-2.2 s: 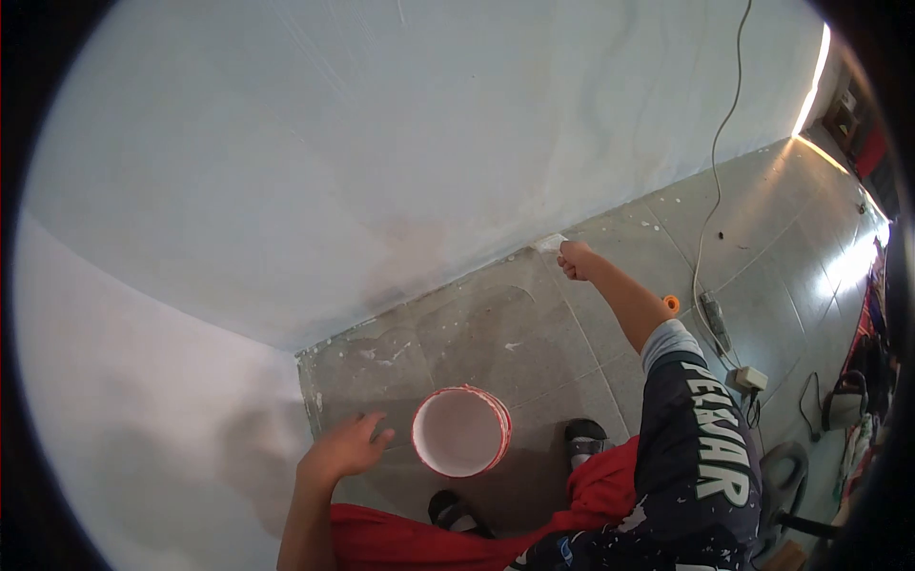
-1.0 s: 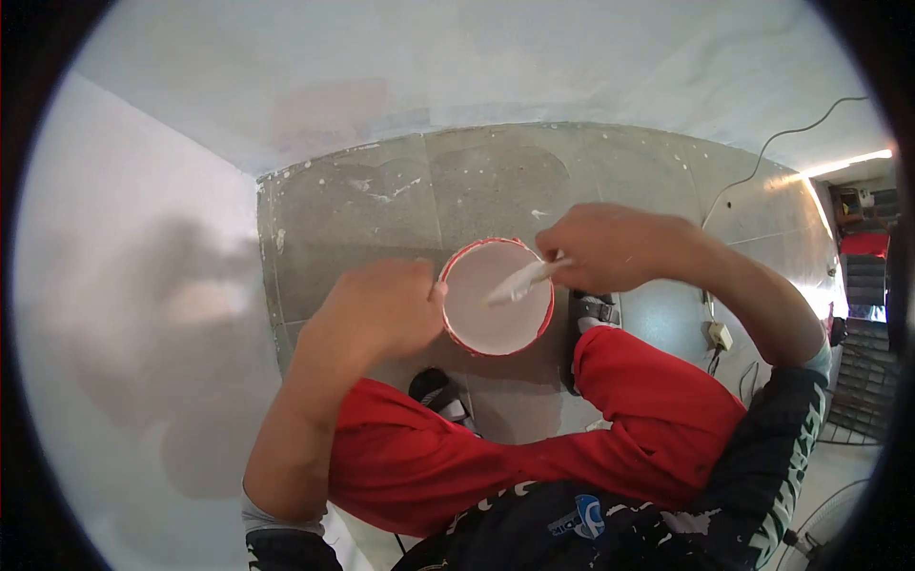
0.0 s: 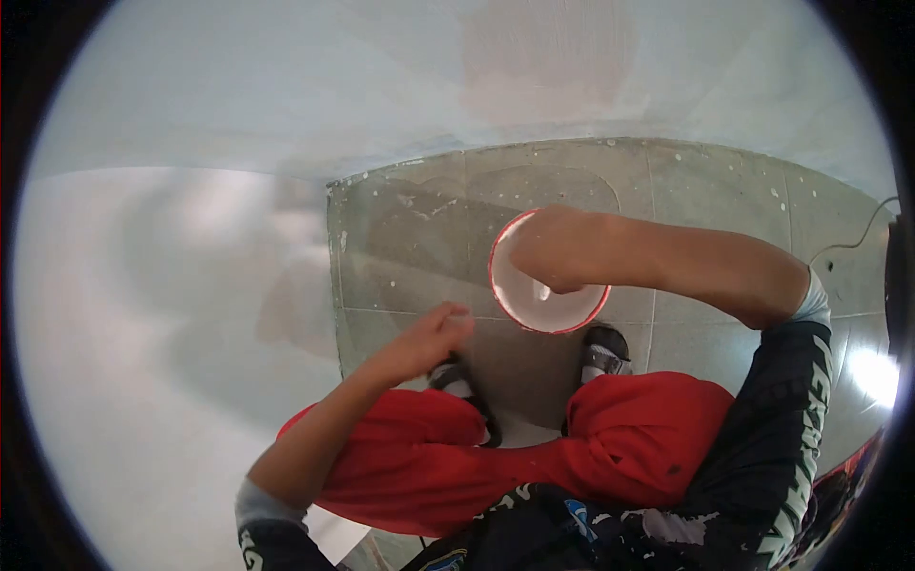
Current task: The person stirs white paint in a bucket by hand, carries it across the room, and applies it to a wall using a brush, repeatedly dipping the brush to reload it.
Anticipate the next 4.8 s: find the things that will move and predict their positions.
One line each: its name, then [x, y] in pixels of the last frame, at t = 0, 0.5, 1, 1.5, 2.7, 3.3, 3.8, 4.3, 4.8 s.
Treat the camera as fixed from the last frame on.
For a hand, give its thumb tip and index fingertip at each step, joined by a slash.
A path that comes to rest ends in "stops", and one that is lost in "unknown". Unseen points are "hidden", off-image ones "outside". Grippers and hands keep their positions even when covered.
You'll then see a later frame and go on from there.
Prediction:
white paint brush: [543, 290] [529, 272] [522, 261] [549, 274] [660, 153] [661, 166] [663, 159] [661, 162] [674, 149]
red-rimmed paint bucket: [549, 271] [549, 271] [549, 271] [545, 273] [532, 280] stops
left hand: [466, 313]/[471, 311] [453, 315]/[442, 306] [494, 283]/[483, 280] [495, 284]/[483, 289] [410, 243]/[405, 237] [437, 243]/[432, 232] stops
right hand: [566, 268]/[563, 267] [552, 279]/[538, 273] [543, 277]/[533, 268] [585, 261]/[591, 259] [685, 191]/[675, 204] [668, 187]/[665, 195] [668, 183]/[665, 191] [665, 182]/[664, 192] [677, 178]/[673, 186]

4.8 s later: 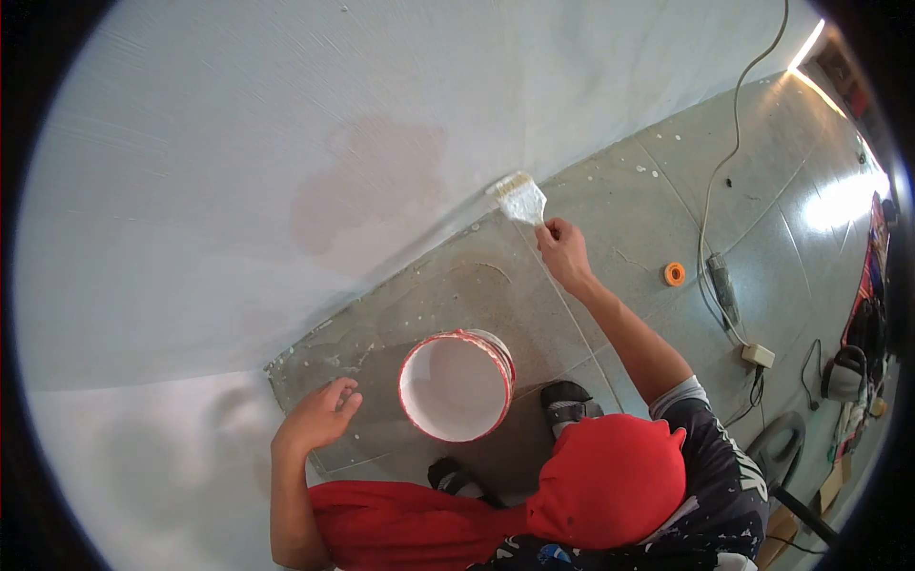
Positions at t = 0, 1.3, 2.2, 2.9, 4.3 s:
white paint brush: [523, 201] [501, 231] [494, 225] [529, 215] [503, 211]
left hand: [358, 394]/[353, 384] [351, 399]/[346, 388] [348, 402]/[343, 390] [346, 401]/[341, 389] [347, 480]/[344, 476]
right hand: [538, 225]/[540, 233] [512, 248]/[517, 253] [507, 243]/[510, 247] [540, 226]/[543, 237] [519, 236]/[518, 244]

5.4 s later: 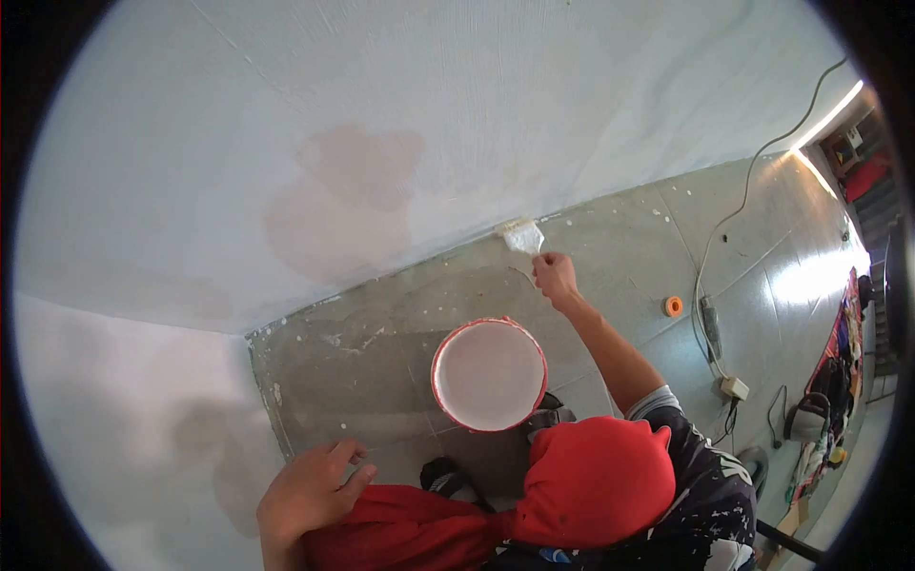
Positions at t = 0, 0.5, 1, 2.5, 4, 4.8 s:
white paint brush: [525, 238] [525, 210] [530, 235] [566, 224] [584, 207] [446, 407]
red-rimmed paint bucket: [489, 374] [489, 374] [489, 374] [489, 374] [489, 374] [448, 396]
left hand: [370, 468]/[355, 456] [377, 449]/[364, 441] [374, 449]/[362, 437] [371, 452]/[358, 443] [431, 408]/[411, 392] [409, 420]/[404, 428]
right hand: [534, 253]/[534, 263] [534, 237]/[531, 242] [539, 251]/[537, 261] [577, 238]/[576, 250] [606, 228]/[600, 237] [473, 405]/[459, 395]

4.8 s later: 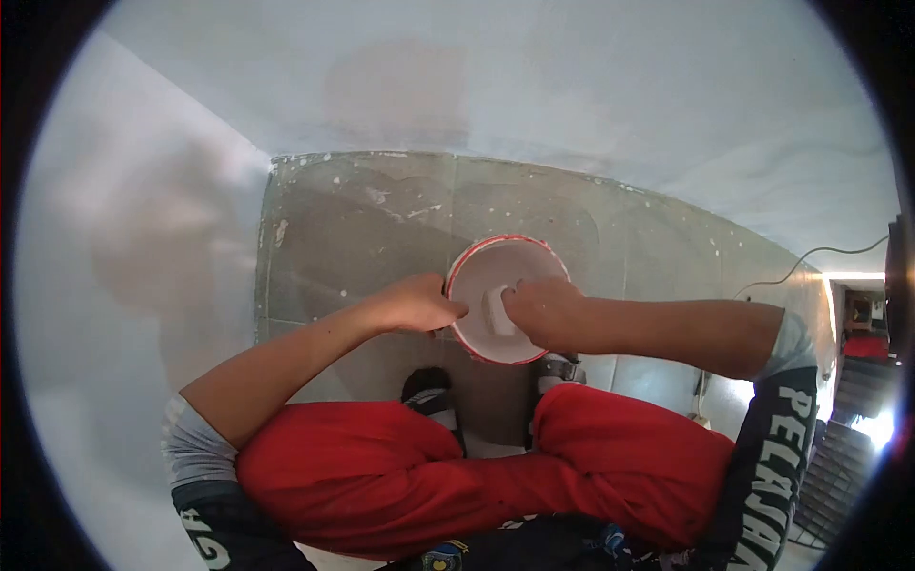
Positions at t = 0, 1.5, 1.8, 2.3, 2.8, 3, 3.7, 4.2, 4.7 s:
white paint brush: [500, 310] [547, 299] [603, 232] [587, 195] [583, 185] [576, 193] [575, 192] [607, 168] [622, 155]
left hand: [460, 307]/[442, 315] [433, 302]/[411, 286] [449, 458]/[450, 438] [430, 313]/[405, 289] [425, 296]/[407, 277] [421, 297]/[404, 278] [415, 301]/[397, 282] [417, 302]/[394, 285] [405, 311]/[386, 292]
right hand: [533, 319]/[519, 302] [598, 297]/[599, 309] [635, 260]/[629, 270] [591, 215]/[584, 223] [585, 204]/[579, 213] [579, 212]/[572, 221] [577, 211]/[571, 219] [606, 195]/[596, 203] [620, 177]/[611, 187]

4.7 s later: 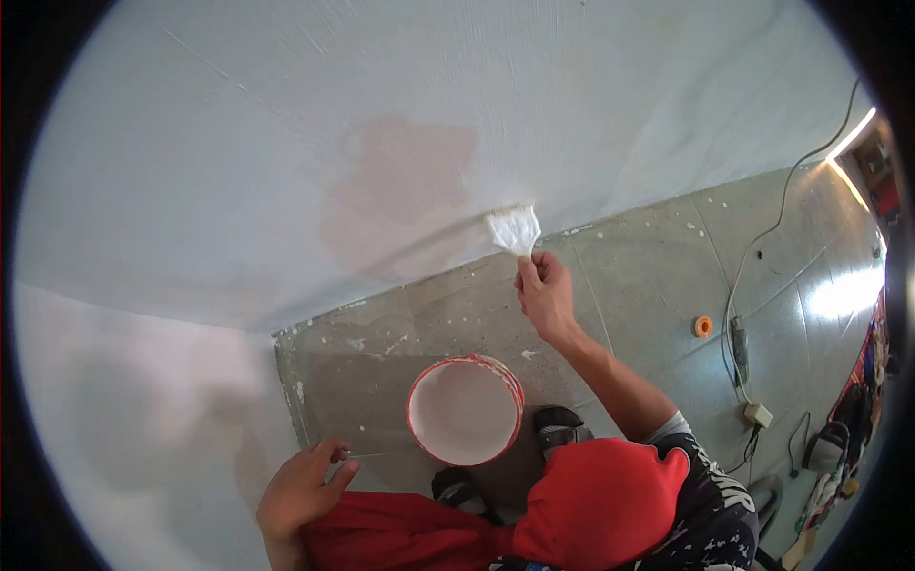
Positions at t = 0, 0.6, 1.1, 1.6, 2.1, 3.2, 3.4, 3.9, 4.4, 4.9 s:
white paint brush: [516, 233] [513, 253] [504, 226] [523, 268] [540, 239] [540, 255] [519, 275] [510, 253] [509, 250] [534, 264]
right hand: [521, 257]/[521, 268] [518, 270]/[521, 279] [514, 256]/[514, 264] [526, 285]/[528, 293] [550, 265]/[548, 276] [544, 273]/[545, 280] [525, 290]/[527, 298] [512, 275]/[512, 284] [510, 266]/[511, 275] [538, 280]/[538, 289]

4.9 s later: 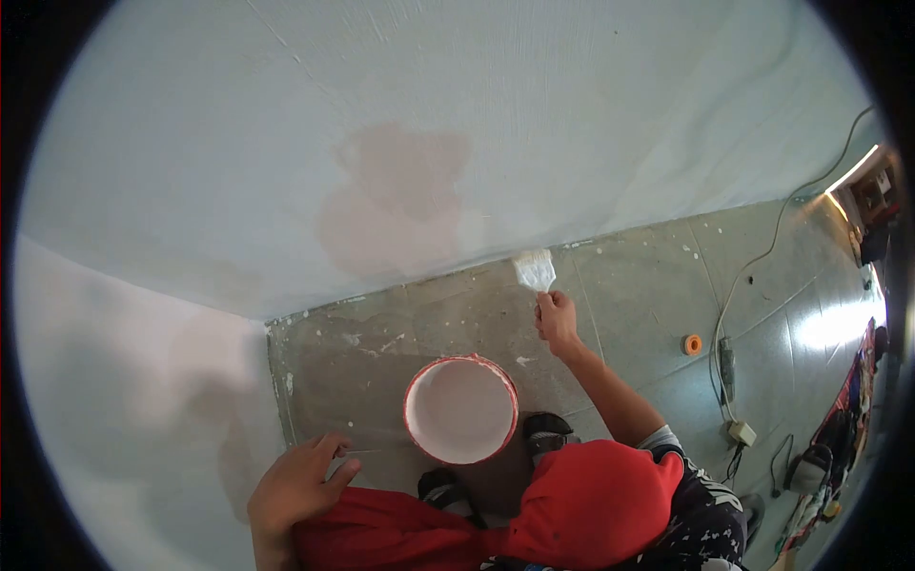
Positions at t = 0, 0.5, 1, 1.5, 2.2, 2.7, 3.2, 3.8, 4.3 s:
white paint brush: [536, 273] [573, 210] [545, 270] [452, 405] [444, 410] [447, 415] [444, 421] [436, 407] [460, 294]
red-rimmed paint bucket: [460, 410] [460, 410] [460, 410] [453, 412] [453, 413] [447, 415] [414, 428] [407, 429] [407, 429]
left hand: [355, 463]/[343, 446] [360, 456]/[346, 441] [392, 448]/[378, 430] [414, 419]/[418, 409] [414, 418]/[419, 411] [413, 419]/[419, 414] [379, 428]/[379, 430] [312, 520]/[312, 519] [385, 537]/[382, 513]
right hand: [539, 288]/[538, 297] [581, 240]/[577, 254] [559, 284]/[562, 295] [484, 403]/[473, 374] [470, 411]/[450, 387] [469, 407]/[476, 400] [471, 405]/[491, 418] [469, 404]/[484, 432] [488, 314]/[481, 334]

